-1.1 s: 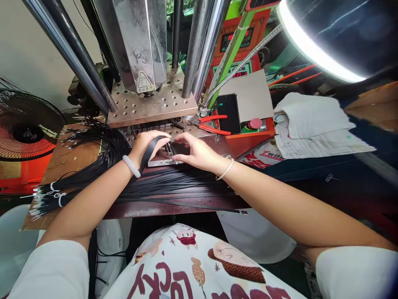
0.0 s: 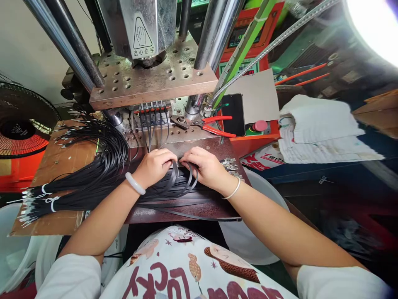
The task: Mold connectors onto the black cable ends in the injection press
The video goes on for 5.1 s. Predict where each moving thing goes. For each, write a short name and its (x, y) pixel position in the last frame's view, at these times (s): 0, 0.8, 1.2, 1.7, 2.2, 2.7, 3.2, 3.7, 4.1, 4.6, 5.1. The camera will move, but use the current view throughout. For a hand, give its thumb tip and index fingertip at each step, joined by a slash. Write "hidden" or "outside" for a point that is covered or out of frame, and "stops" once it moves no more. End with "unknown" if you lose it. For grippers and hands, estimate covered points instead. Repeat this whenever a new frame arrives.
small bunch of black cables: (176, 177) (184, 181) (183, 180) (181, 182) (181, 173) (179, 176) (176, 188) (166, 190) (181, 188) (185, 188) (185, 188)
left hand: (168, 160)/(176, 163) (172, 161)/(177, 164) (165, 162)/(171, 164) (167, 163)/(172, 166) (162, 157)/(171, 158) (162, 159)/(167, 159) (159, 164)/(164, 165) (159, 167)/(167, 168) (162, 171)/(170, 172) (79, 138)/(84, 136) (69, 149)/(66, 141)
right hand: (185, 162)/(179, 166) (200, 152)/(195, 153) (194, 160)/(190, 163) (200, 160)/(195, 158) (205, 156)/(199, 151) (183, 154)/(177, 160) (175, 162)/(172, 165) (173, 169)/(171, 176) (216, 155)/(221, 158) (179, 229)/(171, 219) (247, 175)/(242, 182)

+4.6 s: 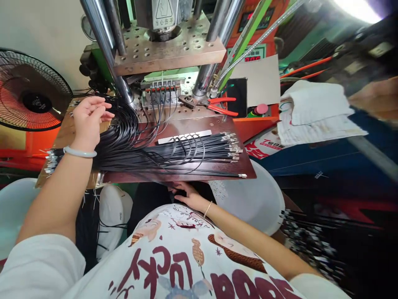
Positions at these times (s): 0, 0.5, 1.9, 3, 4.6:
small bunch of black cables: (188, 150) (188, 150) (188, 150) (188, 150) (157, 124)
small bunch of black cables: (161, 110) (161, 110) (178, 126) (139, 106) hidden
slotted metal jig bar: (162, 87) (162, 87) (177, 105) (180, 122) (180, 122)
plastic molding runner: hidden hidden (167, 94) (275, 124) hidden
left hand: (100, 103)/(104, 103) (93, 111)/(90, 104) (157, 106)/(154, 104) (169, 103)/(170, 111) (146, 99)/(159, 92)
right hand: (181, 195)/(175, 186) (246, 139)/(242, 147) (185, 87)/(185, 95) (270, 115)/(255, 120) (177, 97)/(166, 93)

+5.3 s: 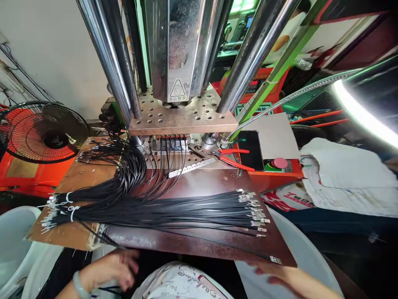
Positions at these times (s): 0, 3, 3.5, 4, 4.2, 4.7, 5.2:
left hand: (133, 284)/(140, 269) (140, 270)/(136, 248) unknown

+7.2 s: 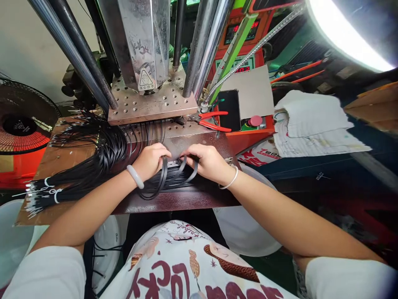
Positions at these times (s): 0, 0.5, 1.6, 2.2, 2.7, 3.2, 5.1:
small bunch of black cables: (144, 135) (144, 135) (144, 135) (144, 135) (144, 135) (144, 135) (122, 149)
small bunch of black cables: (165, 174) (173, 181) (174, 178) (177, 179) (180, 177) (178, 174) (181, 177)
slotted metal jig bar: (175, 164) hidden (185, 160) (172, 162) (174, 162) stops
left hand: (168, 156)/(173, 159) (166, 158)/(173, 162) (162, 162)/(168, 166) (153, 159)/(162, 153) (149, 155)/(153, 150) (149, 156)/(155, 151) (131, 123)/(137, 130)
right hand: (182, 157)/(180, 160) (181, 163)/(177, 168) (215, 155)/(209, 160) (194, 161)/(184, 164) (204, 154)/(199, 157) (203, 156)/(193, 160) (287, 166)/(263, 168)

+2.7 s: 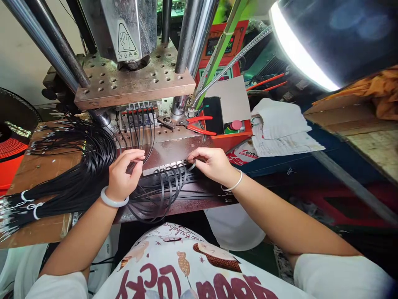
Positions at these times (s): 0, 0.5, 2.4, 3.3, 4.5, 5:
small bunch of black cables: (138, 133) (138, 133) (111, 156) (123, 118) hidden hidden
small bunch of black cables: (172, 184) (170, 181) (172, 184) (172, 184) (138, 135) (140, 136)
slotted metal jig bar: (165, 168) (164, 166) (167, 167) (167, 167) hidden (139, 117)
left hand: (140, 162)/(144, 157) (141, 164)/(146, 158) (120, 130)/(127, 138) (135, 113)/(145, 119) unknown
right hand: (193, 159)/(189, 162) (193, 160)/(184, 165) (266, 170)/(246, 172) (174, 117)/(169, 115) (155, 117)/(146, 111) (165, 118)/(160, 110)

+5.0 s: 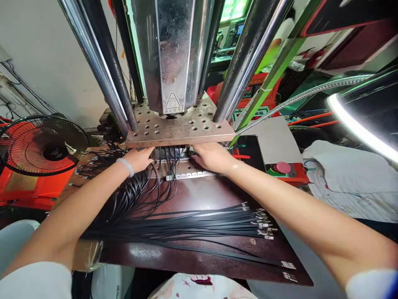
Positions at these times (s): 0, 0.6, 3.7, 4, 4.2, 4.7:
tied bundle of black cables: (127, 191) (127, 191) hidden outside (81, 251) (125, 258)
right hand: (200, 154)/(194, 145) (251, 267)/(234, 244) (122, 206)/(135, 193) (99, 225)/(105, 222) outside/(69, 277) outside

